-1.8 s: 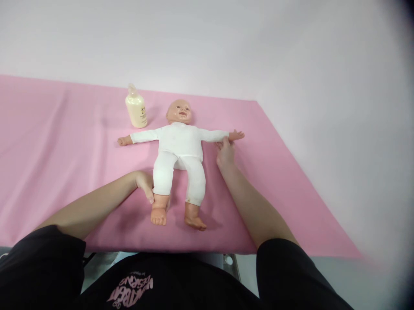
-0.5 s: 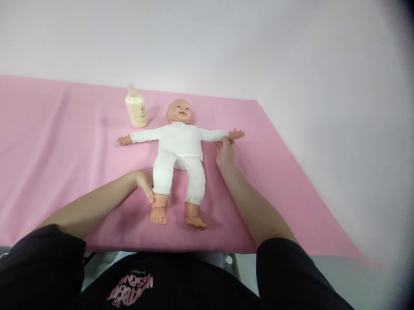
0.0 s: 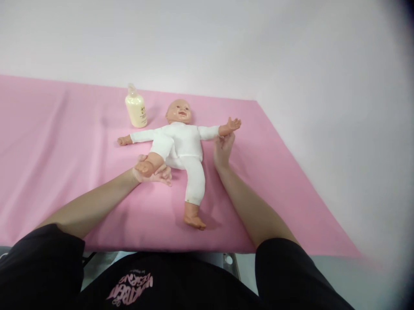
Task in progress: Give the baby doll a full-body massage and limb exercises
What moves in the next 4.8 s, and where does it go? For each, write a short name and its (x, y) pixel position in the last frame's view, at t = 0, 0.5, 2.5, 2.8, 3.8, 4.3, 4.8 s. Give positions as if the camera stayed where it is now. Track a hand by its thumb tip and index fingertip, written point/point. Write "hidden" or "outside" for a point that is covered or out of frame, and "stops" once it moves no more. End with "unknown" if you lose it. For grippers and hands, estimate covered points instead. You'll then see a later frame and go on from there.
left hand: (150, 149)/(154, 172) (158, 145)/(166, 157) (152, 188)/(162, 187) (149, 157)/(158, 173) (162, 164)/(175, 177) (151, 198)/(157, 198) (156, 179)/(173, 178)
right hand: (216, 136)/(225, 126) (193, 148)/(193, 140) (221, 136)/(227, 132) (214, 137)/(224, 129) (198, 145)/(202, 135) (222, 135)/(228, 131) (223, 136)/(228, 131)

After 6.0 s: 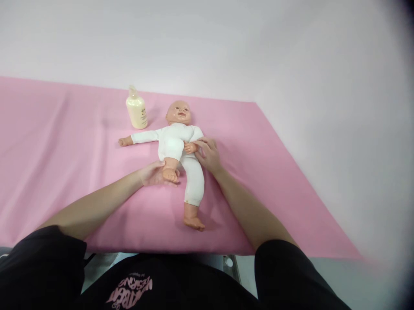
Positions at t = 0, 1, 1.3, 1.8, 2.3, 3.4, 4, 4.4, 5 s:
left hand: (164, 163)/(176, 173) (150, 206)/(174, 195) (140, 218)/(161, 216) (150, 187)/(161, 195) (161, 162)/(166, 174) (146, 181)/(159, 192) (164, 170)/(176, 181) (164, 190)/(177, 188) (168, 157)/(175, 171)
right hand: (195, 149)/(192, 143) (223, 136)/(227, 134) (223, 137)/(228, 134) (223, 136)/(229, 134) (197, 148)/(199, 139) (219, 137)/(226, 130) (197, 147)/(199, 138) (223, 136)/(227, 135) (198, 147)/(201, 138)

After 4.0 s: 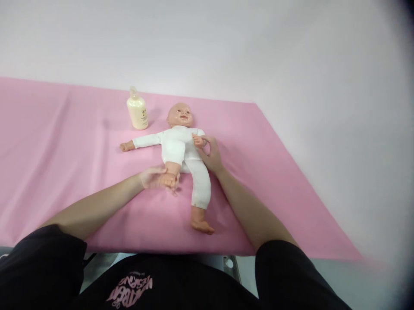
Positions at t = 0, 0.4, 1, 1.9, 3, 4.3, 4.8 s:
left hand: (165, 170)/(176, 181) (165, 190)/(177, 188) (169, 157)/(176, 171) (146, 216)/(164, 212) (166, 157)/(176, 169) unknown
right hand: (197, 148)/(200, 139) (224, 137)/(227, 135) (198, 148)/(201, 138) (224, 138)/(230, 134) (194, 151)/(191, 144) (224, 137)/(229, 135) (204, 144)/(212, 134)

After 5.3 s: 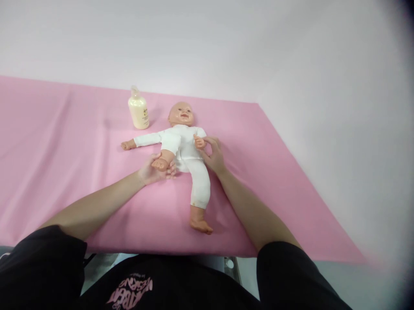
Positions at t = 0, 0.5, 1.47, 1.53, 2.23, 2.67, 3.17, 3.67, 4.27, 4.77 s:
left hand: (161, 152)/(166, 165) (163, 153)/(171, 166) (143, 209)/(156, 207) (143, 208)/(156, 204) (162, 155)/(168, 170) (166, 156)/(172, 170) (149, 196)/(163, 194) (155, 207)/(164, 203) (149, 160)/(159, 176) (161, 151)/(167, 167)

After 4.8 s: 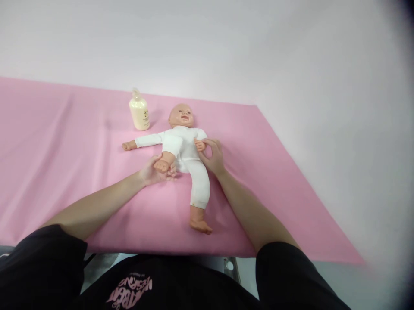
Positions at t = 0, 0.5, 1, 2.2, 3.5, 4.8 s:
left hand: (161, 152)/(167, 167) (165, 154)/(172, 170) (150, 185)/(163, 195) (144, 205)/(158, 206) (166, 154)/(171, 170) unknown
right hand: (199, 150)/(201, 142) (197, 152)/(192, 146) (204, 146)/(210, 136) (226, 139)/(233, 134) (195, 153)/(192, 146) (230, 139)/(237, 134)

